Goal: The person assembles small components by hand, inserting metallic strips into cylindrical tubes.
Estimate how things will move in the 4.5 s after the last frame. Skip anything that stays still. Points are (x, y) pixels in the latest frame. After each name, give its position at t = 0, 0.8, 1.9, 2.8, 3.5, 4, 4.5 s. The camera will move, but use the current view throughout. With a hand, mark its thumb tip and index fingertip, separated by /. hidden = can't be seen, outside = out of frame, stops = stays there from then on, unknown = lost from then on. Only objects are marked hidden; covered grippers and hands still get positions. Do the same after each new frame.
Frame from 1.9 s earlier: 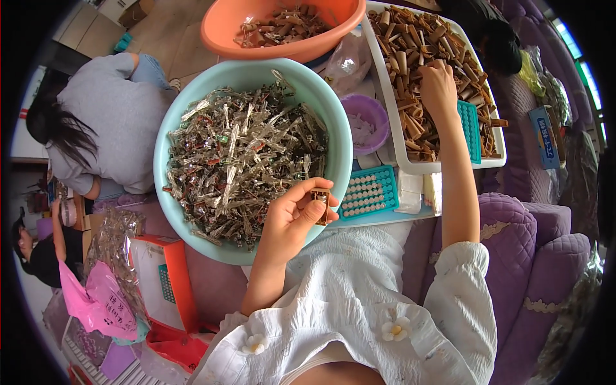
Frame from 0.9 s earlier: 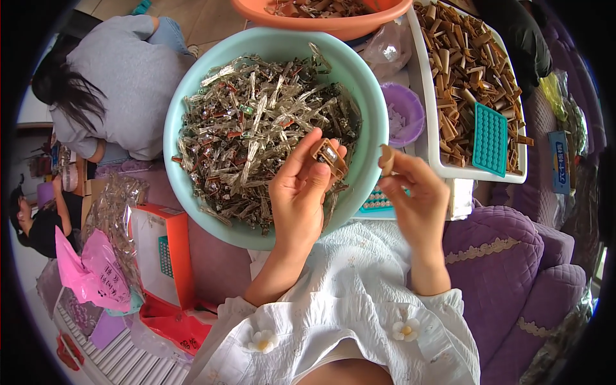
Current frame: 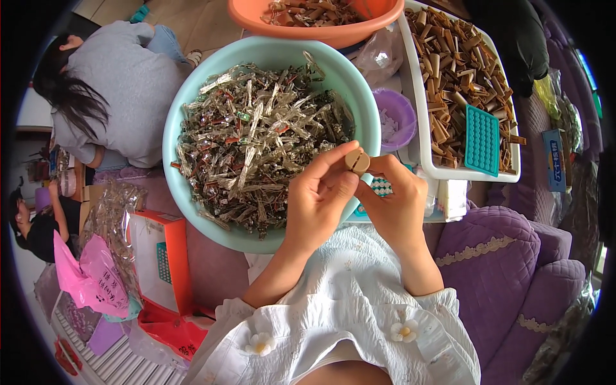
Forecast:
brown half-tube shell with metal insert: (352, 161) (267, 153) (270, 199) (243, 159) hidden hidden hidden
brown half-tube cover: (362, 164) (272, 151) (275, 196) (247, 157) hidden hidden hidden
left hand: (358, 176)/(352, 144) (239, 138)/(283, 149) (252, 168)/(280, 206) (225, 144)/(243, 134) outside outside (136, 34)/(137, 31)
right hand: (354, 180)/(365, 165) (367, 152)/(367, 151) (388, 111)/(385, 110) (409, 164)/(405, 162) outside outside outside

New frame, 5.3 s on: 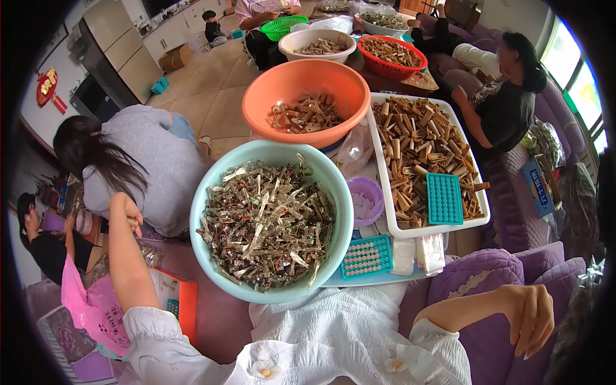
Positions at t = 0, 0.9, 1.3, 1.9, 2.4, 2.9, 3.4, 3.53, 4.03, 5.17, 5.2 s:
brown half-tube shell with metal insert: hidden (320, 223) (338, 238) (343, 240) (344, 232) (349, 224) (344, 219) (339, 223) (320, 102) hidden hidden
brown half-tube cover: hidden (324, 224) (341, 238) (345, 240) (346, 232) (351, 224) (346, 216) (340, 220) (322, 101) hidden hidden
small LED component with metal strips: hidden hidden hidden hidden hidden hidden hidden hidden hidden (192, 158) (174, 158)
left hand: (142, 224)/(139, 237) (312, 207)/(338, 202) (328, 215)/(358, 216) (337, 223)/(360, 225) (336, 217)/(358, 216) (341, 208)/(361, 206) (347, 228)/(349, 209) (349, 236)/(343, 212) (242, 218)/(235, 203) (204, 168)/(200, 154) (185, 166)/(179, 151)
right hand: (536, 349)/(530, 353) (394, 237)/(393, 223) (366, 233)/(359, 219) (361, 233)/(358, 225) (360, 226)/(358, 220) (365, 213)/(366, 208) (353, 234)/(359, 214) (338, 248)/(345, 222) (323, 108)/(323, 98) (437, 185)/(437, 179) (432, 185)/(432, 179)

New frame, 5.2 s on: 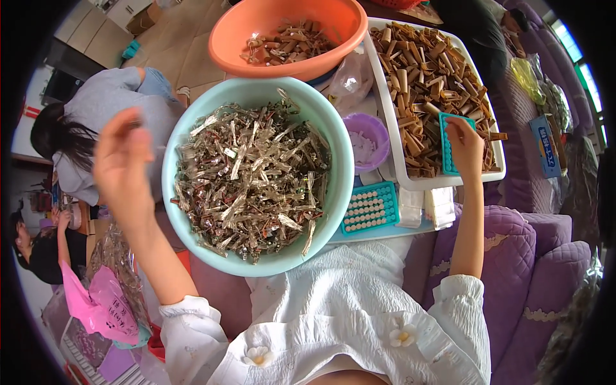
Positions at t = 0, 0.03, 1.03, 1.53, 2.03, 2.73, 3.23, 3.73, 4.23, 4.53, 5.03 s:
empty teal grid tray: (454, 144) (455, 145) (450, 149) (451, 147) (456, 141) (378, 22) (325, 39) (332, 44) stops
small LED component with metal strips: (135, 123) (112, 132) (233, 169) (252, 190) (253, 202) (255, 205) (255, 206) (260, 204) (258, 189) (290, 180) (292, 184)
brown half-tube shell: hidden hidden hidden hidden hidden hidden hidden hidden (436, 42) (332, 149) (301, 174)
left hand: (152, 131)/(146, 114) (126, 137)/(118, 121) (232, 173)/(233, 156) (251, 193)/(253, 177) (252, 205)/(255, 189) (255, 208)/(255, 194) (256, 209)/(256, 194) (259, 209)/(258, 193) (257, 194)/(258, 175) (286, 184)/(284, 168) (291, 189)/(285, 180)
right hand: (453, 129)/(453, 122) (447, 128)/(447, 121) (448, 102)/(444, 95) (444, 133)/(452, 115) (435, 154)/(464, 128) (360, 41)/(379, 20) (316, 52)/(334, 33) (430, 40)/(425, 35) (438, 51)/(429, 37) (338, 154)/(333, 128) (307, 187)/(307, 158)

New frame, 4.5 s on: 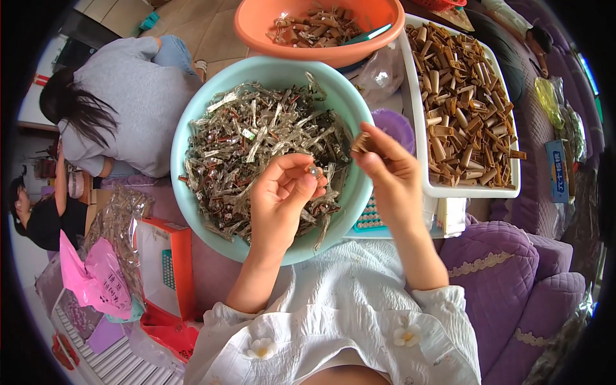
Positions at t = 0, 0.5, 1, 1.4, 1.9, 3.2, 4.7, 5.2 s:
small LED component with metal strips: (315, 171) (316, 175) (313, 186) (295, 187) (307, 191) (282, 191) (301, 190) (303, 190)
brown half-tube shell: (361, 144) (325, 165) (315, 174) (294, 180) (308, 186) (284, 189) (305, 196) (305, 197)
left hand: (311, 175)/(309, 158) (314, 181)/(309, 171) (314, 190)/(307, 158) (300, 199)/(294, 159) (308, 196)/(307, 164) (281, 193)/(280, 167) (298, 194)/(299, 169) unknown
right hand: (368, 150)/(365, 122) (330, 181)/(333, 150) (324, 194)/(328, 165) (306, 197)/(303, 173) (318, 194)/(298, 185) (319, 198)/(316, 173) (399, 203)/(401, 192) (399, 202)/(398, 193)

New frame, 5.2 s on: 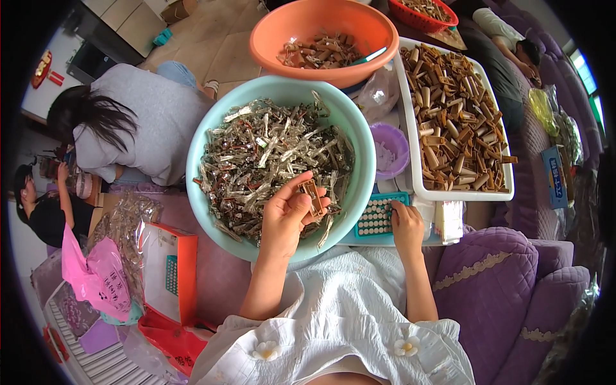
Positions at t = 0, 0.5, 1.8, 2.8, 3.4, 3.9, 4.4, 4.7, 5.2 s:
small LED component with metal strips: (308, 191) (310, 192) (326, 210) (338, 208) (321, 209) (335, 210) (341, 204) (344, 203) (349, 206)
brown half-tube shell: (310, 197) (311, 199) (326, 217) (338, 216) (322, 216) (335, 217) (340, 207) (344, 205) (349, 207)
right hand: (398, 211)/(397, 202) (396, 209)/(396, 200) (379, 215)/(379, 206) (352, 214)/(356, 207) (409, 217)/(409, 207) (398, 216)/(401, 210) (355, 213)/(357, 207) (356, 209)/(359, 203) (358, 206)/(353, 184)

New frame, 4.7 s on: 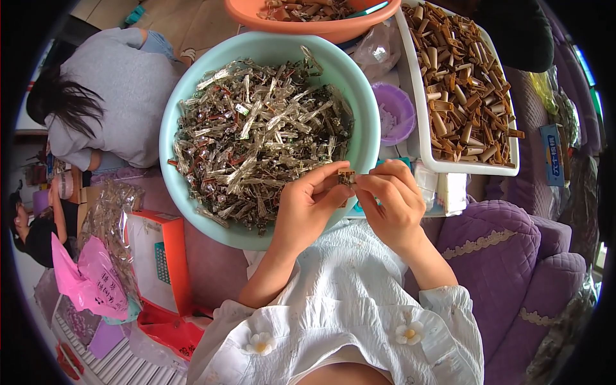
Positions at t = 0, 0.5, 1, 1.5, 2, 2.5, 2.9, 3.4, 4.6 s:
small LED component with metal strips: (346, 177) (351, 179) (314, 151) (320, 151) hidden hidden hidden hidden hidden
brown half-tube shell: (346, 179) (351, 180) (318, 161) (323, 161) (326, 160) (335, 160) (325, 176) (283, 174) (286, 182)
brown half-tube cover: hidden hidden hidden (433, 118) (353, 154) (346, 161) (326, 169) (288, 172) (291, 179)
left hand: (347, 190)/(347, 166) (350, 189)/(352, 171) (312, 157)/(316, 137) (311, 156)/(316, 134) (328, 168)/(322, 142) (340, 171)/(332, 144) (336, 183)/(333, 156) (255, 159)/(296, 162) (261, 157)/(300, 181)
right hand: (361, 185)/(366, 179) (362, 179)/(355, 154) (451, 114)/(449, 100) (434, 129)/(436, 118) (355, 165)/(355, 152) (347, 172)/(349, 159) (330, 193)/(336, 173) (367, 178)/(364, 165) (402, 100)/(395, 96)

